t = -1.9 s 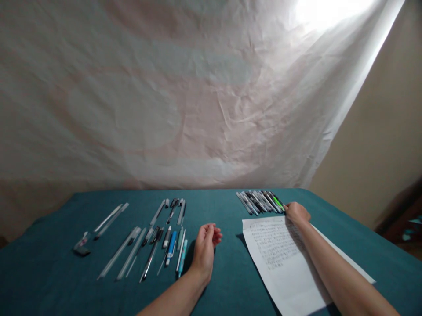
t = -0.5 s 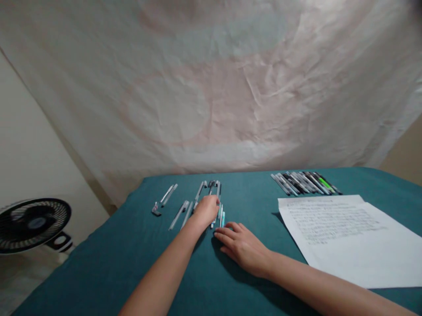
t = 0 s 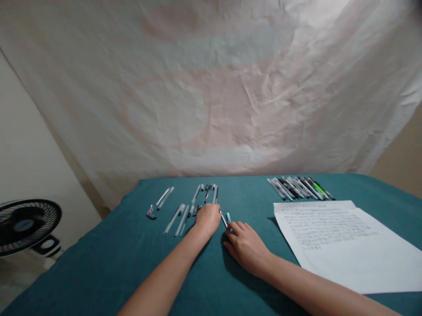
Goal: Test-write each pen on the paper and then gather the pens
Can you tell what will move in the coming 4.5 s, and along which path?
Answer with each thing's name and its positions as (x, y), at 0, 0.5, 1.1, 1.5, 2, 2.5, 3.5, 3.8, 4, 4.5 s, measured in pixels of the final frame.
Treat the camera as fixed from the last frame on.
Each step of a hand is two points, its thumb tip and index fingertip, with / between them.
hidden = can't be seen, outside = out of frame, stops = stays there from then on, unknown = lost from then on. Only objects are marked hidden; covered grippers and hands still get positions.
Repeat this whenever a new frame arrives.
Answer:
teal pen barrel: (229, 220) (241, 217) (246, 218) (249, 218) (242, 217) (242, 219) (244, 216) (243, 217) (240, 219) (240, 220)
white pen refill: (224, 220) (237, 214) (238, 213) (240, 210) (218, 193) (226, 199) (237, 198) (235, 200) (230, 203) (227, 206)
translucent teal pen grip section: (219, 212) (219, 212) (219, 212) (219, 212) (219, 212) (219, 212) (229, 214) (224, 195) (215, 192) (215, 193)
left hand: (222, 214)/(220, 212) (226, 218)/(226, 214) (231, 217)/(230, 213) (237, 216)/(237, 219) (220, 192)/(223, 193) (225, 194)/(227, 195) (229, 218)/(228, 210) (226, 199)/(226, 196) (218, 192)/(218, 192) (216, 192)/(216, 191)
right hand: (228, 242)/(227, 239) (241, 229)/(241, 232) (249, 222)/(248, 215) (252, 223)/(252, 225) (242, 220)/(240, 222) (241, 221)/(238, 223) (243, 217)/(240, 217) (242, 219)/(240, 220) (240, 223)/(239, 226) (240, 225)/(237, 227)

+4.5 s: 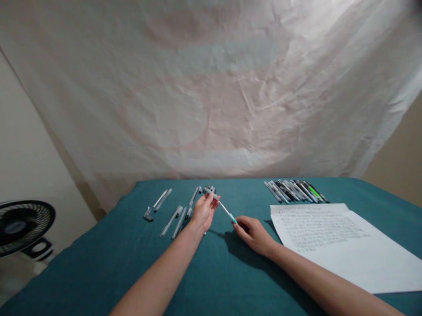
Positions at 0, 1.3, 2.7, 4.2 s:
teal pen barrel: (237, 222) (239, 219) (241, 215) (243, 214)
translucent teal pen grip section: (212, 195) (214, 195) (224, 201) (221, 202)
left hand: (214, 194)/(214, 193) (218, 196)/(217, 195) (226, 201)/(224, 201) (215, 197)/(216, 197)
right hand: (236, 226)/(234, 229) (238, 221)/(239, 221) (240, 219)/(239, 215) (242, 217)/(242, 214)

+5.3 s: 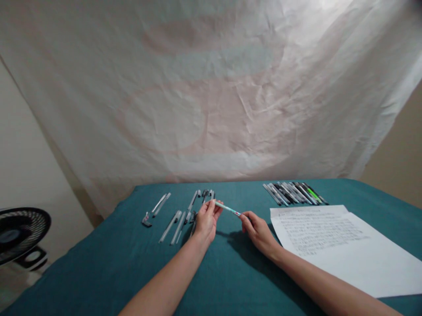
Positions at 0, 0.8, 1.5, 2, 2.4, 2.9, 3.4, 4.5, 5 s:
teal pen barrel: (242, 217) (242, 218) (243, 217) (242, 215) (244, 215) (243, 216) (242, 212) (358, 234) (369, 238)
translucent teal pen grip section: (220, 205) (219, 206) (220, 205) (221, 203) (222, 204) (221, 205) (224, 206) (327, 236) (337, 243)
left hand: (214, 201)/(215, 201) (214, 202)/(215, 203) (215, 202)/(215, 202) (217, 200)/(217, 199) (216, 200)/(216, 199) (215, 200)/(215, 199) (215, 204)/(217, 203) (312, 287)/(314, 263) (308, 284)/(311, 262)
right hand: (242, 219)/(241, 220) (243, 218)/(241, 222) (242, 219)/(241, 222) (244, 214)/(241, 221) (244, 218)/(240, 216) (243, 218)/(237, 211) (247, 213)/(237, 207) (321, 232)/(320, 235) (329, 240)/(334, 246)

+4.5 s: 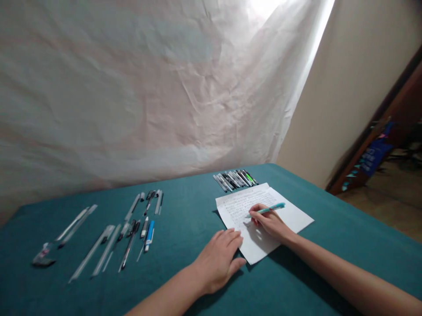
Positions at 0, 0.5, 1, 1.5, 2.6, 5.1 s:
teal pen barrel: (273, 207) (278, 208) (275, 210) (276, 211) (276, 209) (247, 176)
right hand: (252, 212)/(252, 215) (257, 217)/(261, 221) (256, 218)/(260, 222) (256, 217)/(260, 221) (257, 216)/(261, 221) (244, 171)/(245, 174)

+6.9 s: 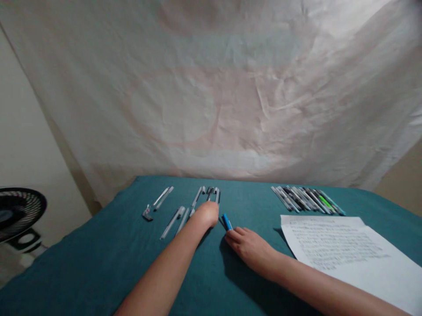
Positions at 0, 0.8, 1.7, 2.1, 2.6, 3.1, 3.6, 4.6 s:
blue pen barrel: (228, 224) (247, 216) (261, 221) (259, 224) stops
thin dark pen refill: (223, 225) hidden hidden (244, 199) (255, 206) stops
right hand: (232, 247)/(229, 245) (248, 223)/(247, 210) (257, 219)/(259, 223) (255, 223)/(260, 231) (254, 222)/(259, 230) (254, 224)/(258, 231) (257, 220)/(257, 226) (255, 223)/(253, 227)

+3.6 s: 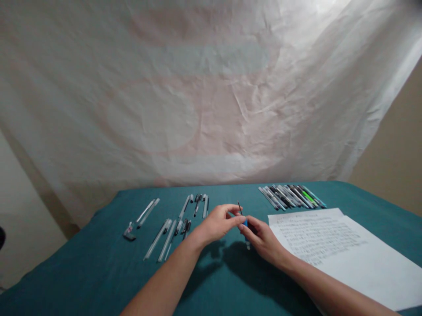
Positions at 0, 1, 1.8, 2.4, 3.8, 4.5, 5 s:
thin dark pen refill: (241, 212) (240, 211) (234, 219) (234, 220) (237, 214) (234, 215) (239, 216)
white and gray pen grip section: (227, 224) (227, 224) (227, 224) (227, 224) (231, 221) (222, 197) (231, 200)
left hand: (243, 217)/(244, 214) (224, 217)/(227, 213) (227, 203)/(227, 204) (231, 207)/(230, 207) (231, 225)/(230, 218) (225, 199)/(225, 196) (234, 204)/(234, 200)
right hand: (242, 227)/(243, 233) (240, 230)/(239, 234) (237, 237)/(240, 244) (237, 237)/(242, 245) (239, 231)/(238, 236) (238, 234)/(241, 242) (239, 231)/(243, 239)

